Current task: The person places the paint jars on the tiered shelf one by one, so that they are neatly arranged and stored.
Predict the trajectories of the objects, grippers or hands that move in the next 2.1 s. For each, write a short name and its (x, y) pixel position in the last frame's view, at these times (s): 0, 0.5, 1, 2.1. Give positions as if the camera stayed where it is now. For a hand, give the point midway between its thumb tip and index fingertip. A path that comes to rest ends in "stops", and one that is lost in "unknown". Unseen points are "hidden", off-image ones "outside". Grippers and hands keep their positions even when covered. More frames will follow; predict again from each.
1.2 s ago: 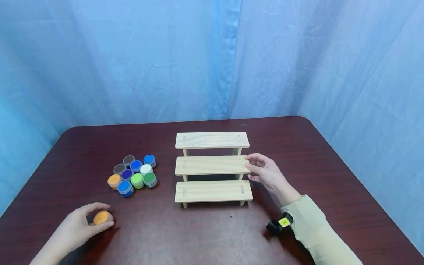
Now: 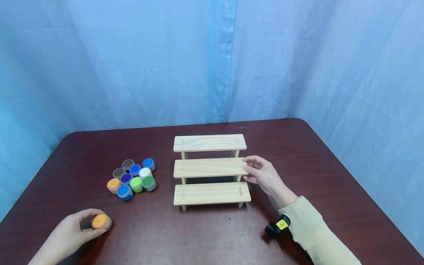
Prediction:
orange paint jar: (101, 222) (104, 218) (109, 210) (142, 176)
left hand: (112, 220) (114, 215) (118, 207) (152, 174)

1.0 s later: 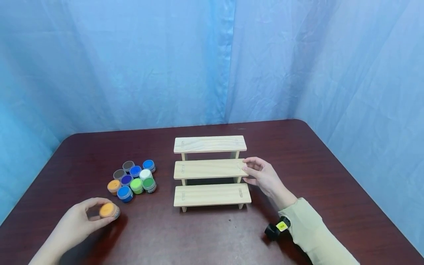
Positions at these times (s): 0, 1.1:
orange paint jar: (109, 211) (142, 177)
left hand: (119, 208) (152, 175)

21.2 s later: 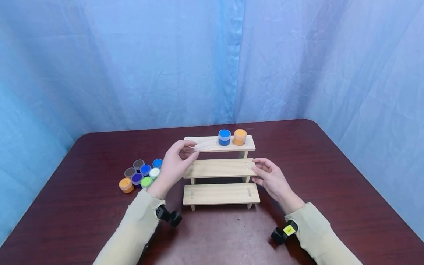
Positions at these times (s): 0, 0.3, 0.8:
left hand: (202, 148) (197, 151) (187, 157)

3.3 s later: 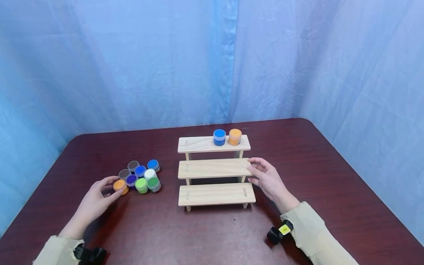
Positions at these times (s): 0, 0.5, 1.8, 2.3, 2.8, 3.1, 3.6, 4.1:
orange paint jar: (121, 187) (121, 187) (119, 191) (118, 190) (118, 187) (117, 184) (120, 179) (126, 173)
left hand: (127, 183) (129, 185) (127, 189) (125, 188) (125, 182) (125, 179) (127, 175) (133, 170)

